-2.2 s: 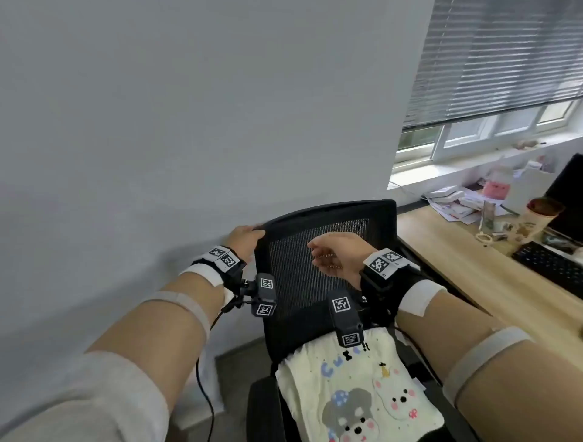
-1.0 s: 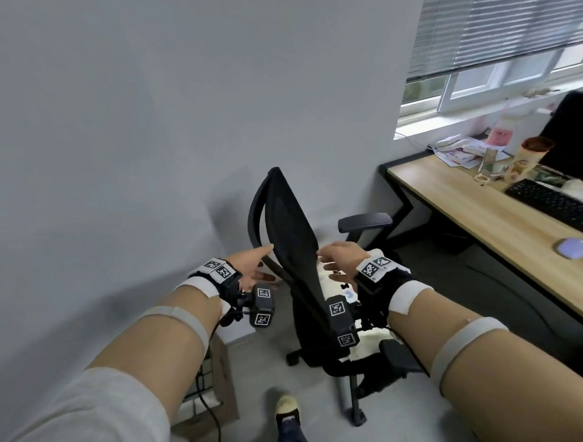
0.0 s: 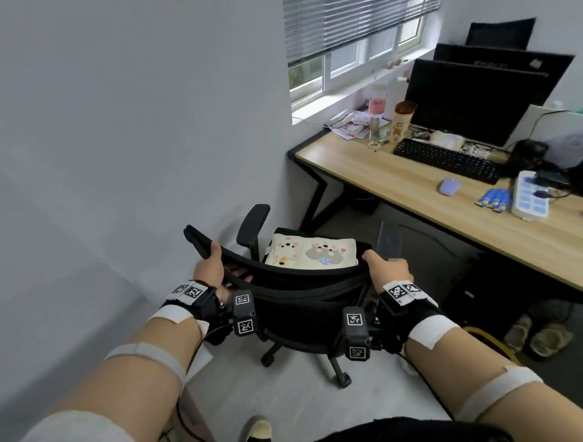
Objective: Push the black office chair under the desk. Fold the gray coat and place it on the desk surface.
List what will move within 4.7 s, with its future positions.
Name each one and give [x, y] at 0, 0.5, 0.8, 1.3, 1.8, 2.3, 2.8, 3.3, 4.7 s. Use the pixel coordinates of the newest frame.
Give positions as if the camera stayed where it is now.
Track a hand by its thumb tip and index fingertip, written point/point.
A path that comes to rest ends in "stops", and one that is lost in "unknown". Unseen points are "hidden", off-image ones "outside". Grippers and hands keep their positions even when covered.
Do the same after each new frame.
black office chair with cartoon cushion: [305, 292] [272, 253] [280, 229] [316, 186] [339, 168] [336, 164] [326, 157] hidden hidden
left hand: [221, 242]/[235, 257] [242, 199]/[250, 215] [265, 186]/[269, 202] [302, 151]/[303, 167] [333, 141]/[332, 155] [340, 139]/[338, 160] [432, 198]/[425, 201] outside unknown
right hand: [366, 252]/[382, 263] [339, 234]/[361, 263] [356, 223]/[365, 246] [378, 188]/[384, 207] [408, 164]/[414, 181] [403, 168]/[399, 179] [471, 247]/[464, 252] unknown

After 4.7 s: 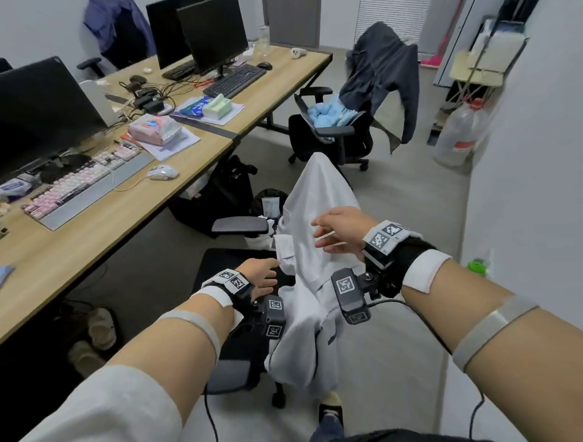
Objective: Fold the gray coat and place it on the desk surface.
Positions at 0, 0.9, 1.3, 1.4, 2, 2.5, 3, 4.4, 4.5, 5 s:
light gray coat: [312, 269] [299, 251] [278, 235] [290, 236] hidden hidden hidden hidden outside outside
left hand: [282, 264]/[276, 271] [287, 190]/[294, 186] [280, 86]/[302, 79] [296, 74]/[314, 33] unknown
right hand: [318, 222]/[314, 225] [261, 215]/[294, 196] [334, 104]/[302, 105] [356, 35]/[326, 40] unknown

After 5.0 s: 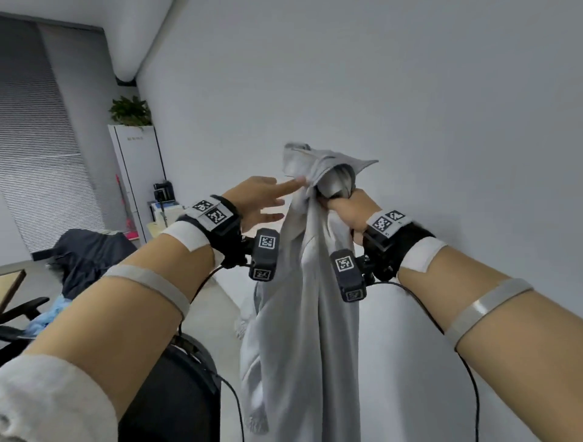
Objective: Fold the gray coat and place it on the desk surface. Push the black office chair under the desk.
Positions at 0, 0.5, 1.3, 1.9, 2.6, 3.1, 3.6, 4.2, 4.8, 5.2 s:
light gray coat: [305, 305] [296, 308] outside outside outside outside outside outside stops
plain black office chair: [173, 396] [173, 396] [173, 396] [173, 396] [173, 396] [173, 396] [173, 396] [173, 396] outside [202, 393]
left hand: [306, 177]/[292, 192] [288, 251]/[290, 241] outside unknown
right hand: [317, 201]/[326, 206] [305, 188]/[336, 185] outside outside outside outside outside outside [187, 406]/[213, 393] [182, 402]/[189, 428]

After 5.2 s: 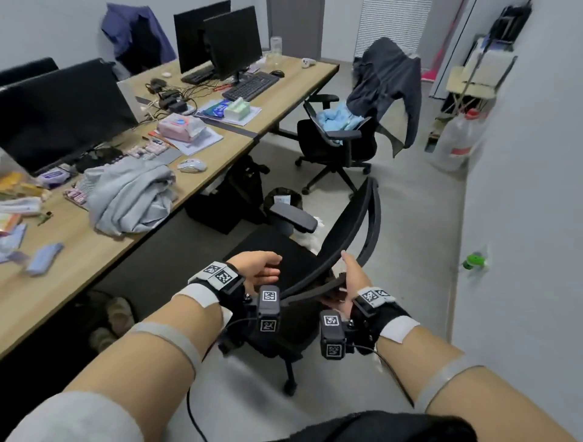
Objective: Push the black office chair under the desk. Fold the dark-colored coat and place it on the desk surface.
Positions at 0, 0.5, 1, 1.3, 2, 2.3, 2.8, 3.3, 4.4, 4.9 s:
plain black office chair: [301, 287] [305, 272] [341, 241] [318, 226] [213, 197] [188, 187] [192, 174] [215, 163] hidden hidden
left hand: [281, 258]/[281, 264] [211, 269]/[215, 268] [241, 259]/[252, 293] [215, 253]/[221, 283] [114, 211]/[140, 239] [91, 199]/[117, 237] [98, 195]/[133, 212] [239, 112]/[248, 122] [375, 81]/[374, 86] [390, 82]/[389, 91]
right hand: [333, 251]/[327, 271] [344, 212]/[343, 229] [337, 188]/[334, 209] [309, 177]/[312, 199] [212, 149]/[228, 172] [190, 142]/[204, 163] [186, 134]/[198, 159] [293, 89]/[293, 99] [405, 52]/[406, 51] [410, 63]/[408, 60]

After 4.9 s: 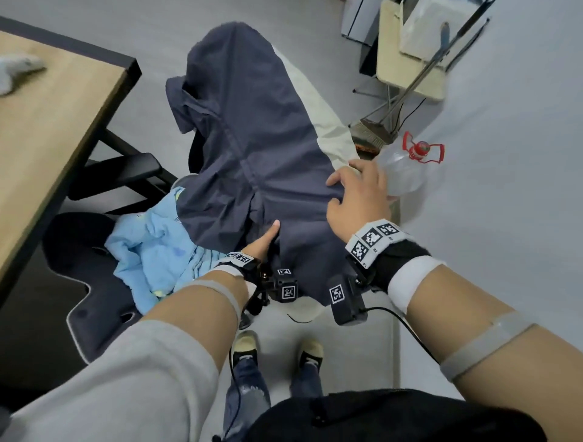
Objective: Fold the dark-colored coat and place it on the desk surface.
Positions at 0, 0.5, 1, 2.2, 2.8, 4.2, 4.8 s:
dark navy and beige coat: [269, 164] [283, 163] [430, 182] outside outside outside outside
left hand: [282, 225]/[281, 234] [256, 176]/[236, 152] outside unknown
right hand: [339, 201]/[331, 186] [334, 201]/[329, 188] [494, 69]/[499, 56] unknown

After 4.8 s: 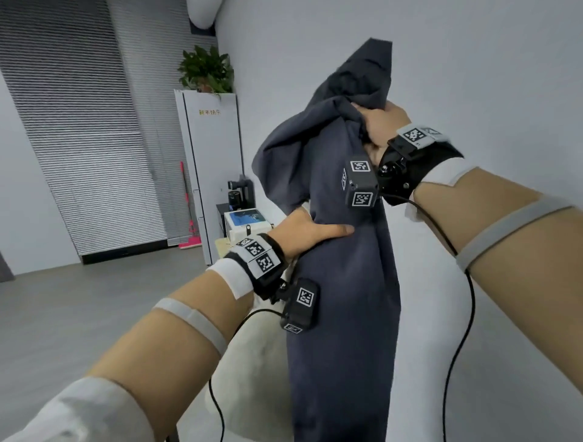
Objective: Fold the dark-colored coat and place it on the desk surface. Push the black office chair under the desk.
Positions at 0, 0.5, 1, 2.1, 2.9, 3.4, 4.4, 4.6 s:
dark navy and beige coat: [332, 255] [324, 306] [286, 312] hidden hidden hidden hidden hidden
left hand: [351, 226]/[344, 211] [338, 205]/[332, 204] [254, 271]/[249, 254] unknown
right hand: [347, 102]/[351, 104] [346, 267]/[339, 261] [263, 226]/[279, 216] unknown

